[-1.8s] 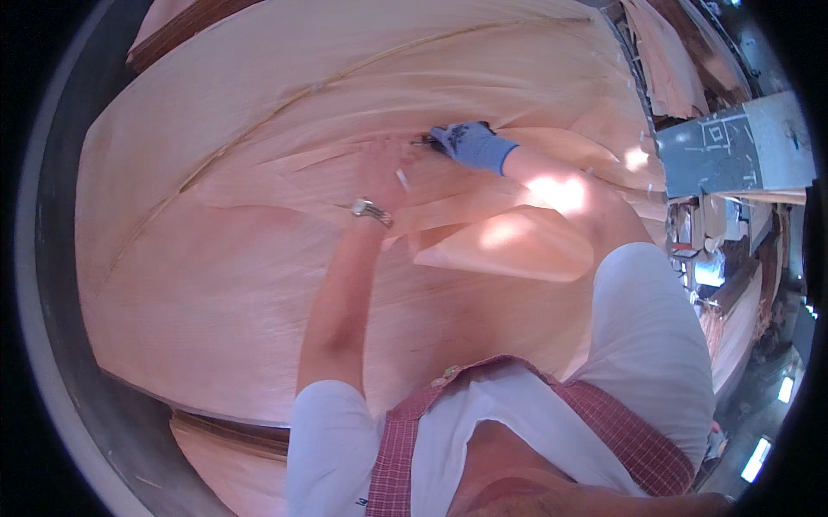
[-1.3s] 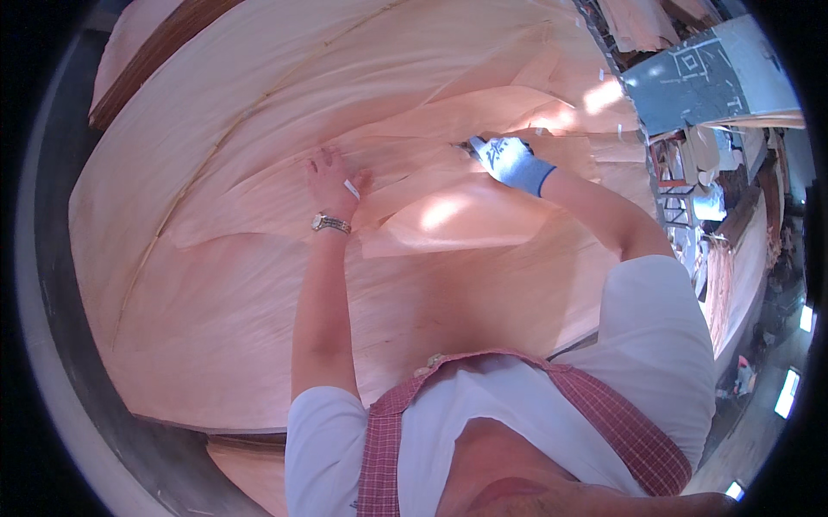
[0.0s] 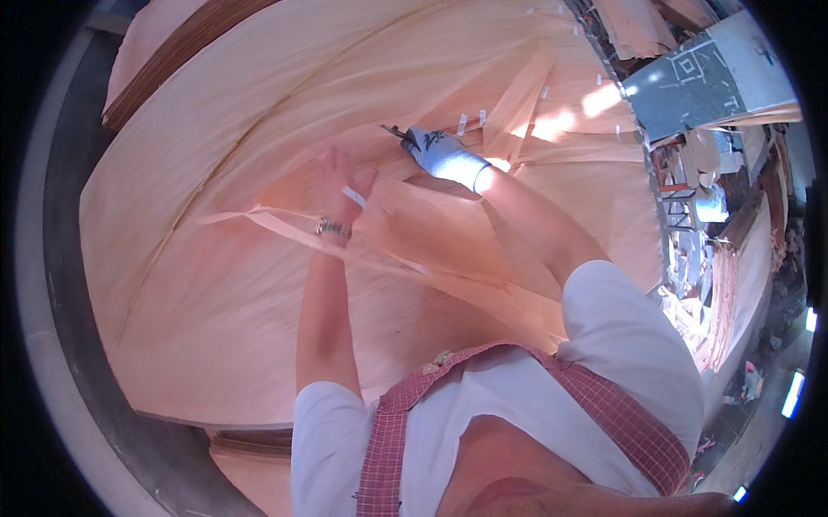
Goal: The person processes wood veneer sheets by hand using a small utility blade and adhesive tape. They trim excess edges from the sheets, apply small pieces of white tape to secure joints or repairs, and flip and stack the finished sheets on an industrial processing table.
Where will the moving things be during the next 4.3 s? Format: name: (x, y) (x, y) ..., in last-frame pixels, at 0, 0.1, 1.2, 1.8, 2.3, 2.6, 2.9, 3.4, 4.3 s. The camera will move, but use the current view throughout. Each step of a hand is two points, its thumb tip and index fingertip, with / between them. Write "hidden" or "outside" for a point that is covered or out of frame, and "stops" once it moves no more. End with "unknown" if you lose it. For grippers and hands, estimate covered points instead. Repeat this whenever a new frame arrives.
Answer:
utility knife: (399, 133) (400, 138) (403, 131) (350, 171) (378, 171) (331, 120) (342, 141) (340, 145) (433, 173)
wide veneer offcut: (459, 258) (457, 258) (456, 306) stops
white tape strip: (354, 196) (360, 222) (336, 205) (325, 193) (359, 206) (319, 151) (322, 162) (327, 166) (416, 184)
left hand: (373, 174)/(343, 142) (382, 199)/(371, 164) (339, 174)/(318, 162) (323, 157)/(326, 158) (339, 182)/(328, 165) (340, 180)/(326, 165) (326, 184)/(317, 164) (322, 182)/(317, 159) (408, 211)/(408, 181)
right hand: (404, 146)/(414, 144) (406, 146)/(417, 145) (409, 142)/(419, 139) (340, 192)/(334, 192) (385, 200)/(390, 202) (321, 146)/(335, 152) (335, 161)/(346, 168) (335, 162)/(349, 169) (420, 191)/(424, 197)

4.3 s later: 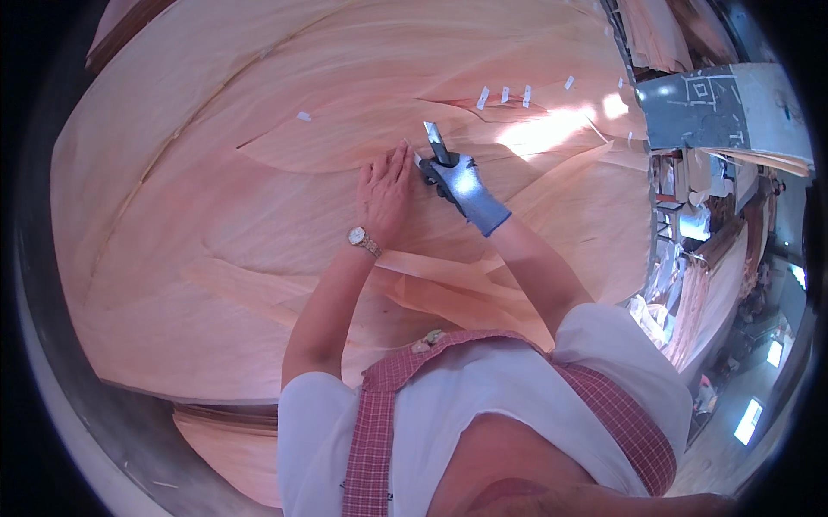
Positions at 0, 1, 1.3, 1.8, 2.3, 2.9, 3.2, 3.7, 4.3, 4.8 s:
utility knife: (437, 143) (495, 106) (500, 109) (494, 114) (507, 103) (492, 112) (467, 110) (487, 68) (236, 113) (232, 117)
white tape strip: (417, 153) (471, 114) (474, 121) (475, 123) (473, 113) (469, 113) (470, 114) (472, 115) hidden hidden
left hand: (405, 182)/(410, 149) (461, 137)/(465, 108) (460, 121)/(468, 111) (464, 130)/(472, 109) (467, 132)/(466, 114) (456, 143)/(472, 123) (452, 148)/(466, 130) (448, 144)/(457, 110) (327, 152)/(297, 132) (309, 151)/(267, 141)
right hand: (421, 161)/(424, 168) (479, 118)/(480, 117) (481, 123)/(478, 122) (479, 127)/(478, 128) (489, 113)/(487, 104) (478, 126)/(478, 128) (474, 123)/(474, 106) (476, 91)/(470, 92) (244, 131)/(249, 131) (246, 132)/(255, 129)

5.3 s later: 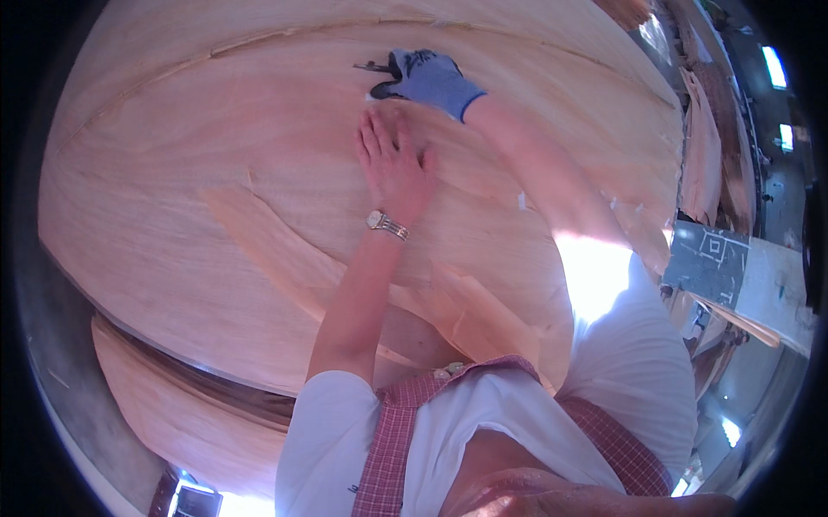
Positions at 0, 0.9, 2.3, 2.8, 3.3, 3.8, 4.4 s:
utility knife: (374, 67) (613, 392) (641, 310) (673, 214) (635, 99) (661, 100) (668, 144)
large veneer sheet: (446, 181) (446, 181) (446, 181) (590, 206) (638, 176) (655, 112) (639, 99)
bamboo stick: (323, 27) (323, 27) (323, 27) (323, 27) (323, 27) (651, 94) (660, 139)
wide veneer offcut: (466, 310) (581, 406) (648, 333) hidden hidden hidden hidden
left hand: (430, 149)/(398, 113) (514, 332)/(511, 312) (573, 397)/(560, 399) (593, 369)/(580, 389) (656, 297)/(649, 303) (656, 101)/(649, 100) (657, 78)/(649, 79)
right hand: (382, 89)/(400, 71) (604, 395)/(608, 386) (642, 312)/(644, 300) (673, 215)/(677, 208) (641, 93)/(636, 84) (664, 110)/(658, 97) (671, 151)/(666, 138)

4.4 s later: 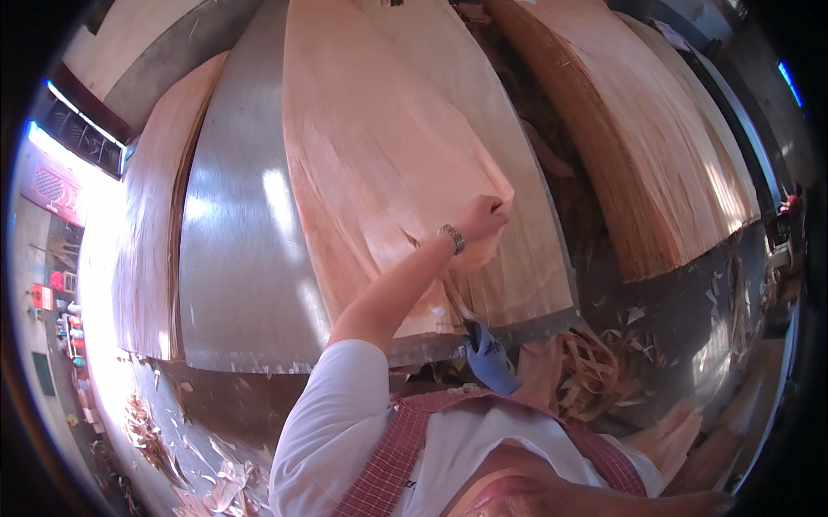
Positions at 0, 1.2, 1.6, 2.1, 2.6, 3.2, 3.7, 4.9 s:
utility knife: (471, 331) (472, 343) (447, 286) (485, 270) (666, 239) (746, 205) (757, 190) (734, 206)
large veneer sheet: (408, 168) (419, 211) (412, 185) (421, 173) (498, 160) (619, 130) (662, 129) (663, 149)
left hand: (504, 217)/(497, 216) (427, 290)/(430, 265) (416, 294)/(414, 260) (404, 310)/(401, 286) (579, 310)/(574, 306) (576, 247)/(570, 252) (644, 208)/(644, 206) (661, 232)/(657, 235)
right hand: (466, 342)/(475, 320) (472, 354)/(487, 326) (439, 294)/(458, 268) (472, 280)/(470, 274) (660, 244)/(656, 251) (744, 206)/(740, 207) (756, 189)/(752, 190) (733, 204)/(731, 206)

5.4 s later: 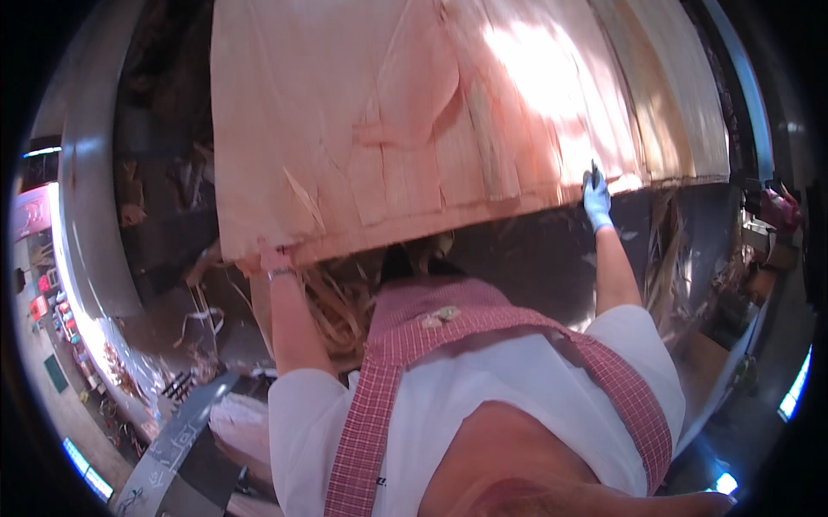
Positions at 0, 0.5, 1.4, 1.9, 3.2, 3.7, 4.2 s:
utility knife: (595, 173) (588, 183) (581, 186) (582, 195) hidden (588, 156) (574, 154)
large veneer sheet: (408, 103) (405, 124) (421, 147) (416, 117) (474, 117) stops
bamboo stick: hidden hidden hidden hidden (676, 154) (598, 50) (574, 70)
narrow curled veneer strip: (401, 133) (401, 133) (401, 133) (401, 133) (401, 133) (401, 133) (431, 111)
left hand: (261, 238)/(271, 237) (283, 246)/(287, 249) (243, 266)/(250, 262) (251, 272)/(249, 268) (339, 201)/(321, 182) (467, 133)/(448, 90) (427, 116)/(422, 118)
right hand: (586, 172)/(594, 165) (581, 181)/(588, 171) (576, 185)/(583, 177) (575, 191)/(585, 183) (630, 288)/(632, 292) (583, 149)/(587, 158) (570, 146)/(572, 154)

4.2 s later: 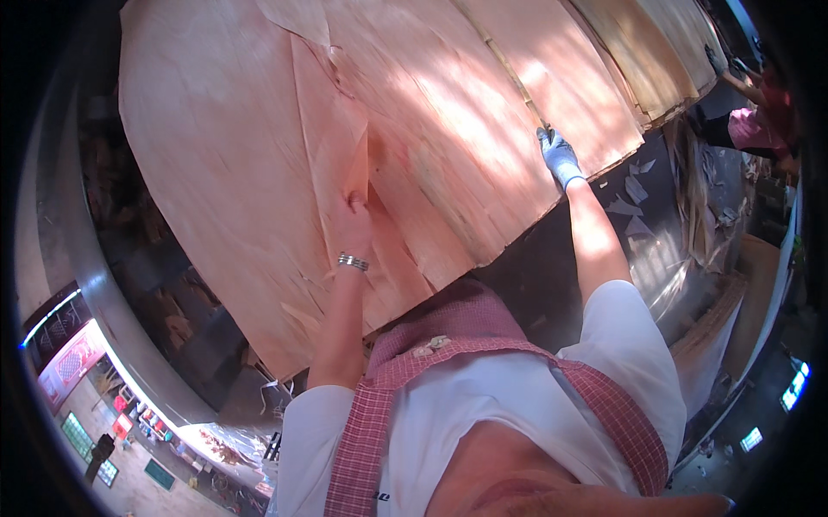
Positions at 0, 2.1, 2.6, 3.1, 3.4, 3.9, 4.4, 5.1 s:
utility knife: (549, 133) hidden (499, 206) (505, 207) (531, 220) (617, 205) (608, 180) (418, 138)
bamboo stick: (498, 54) (580, 162) stops
narrow curled veneer strip: (358, 187) (426, 277) (418, 241) (414, 229) (410, 223) (504, 241) (571, 247) hidden
left hand: (359, 191)/(357, 193) (449, 347)/(452, 345) (461, 227)/(466, 202) (450, 214)/(459, 190) (448, 214)/(456, 190) (494, 268)/(490, 260) (574, 177)/(573, 180) (373, 169)/(360, 146)
right hand: (539, 128)/(547, 131) (526, 188)/(527, 163) (491, 221)/(500, 220) (497, 222)/(501, 225) (522, 234)/(520, 232) (606, 212)/(603, 210) (593, 194)/(588, 189) (400, 152)/(399, 153)

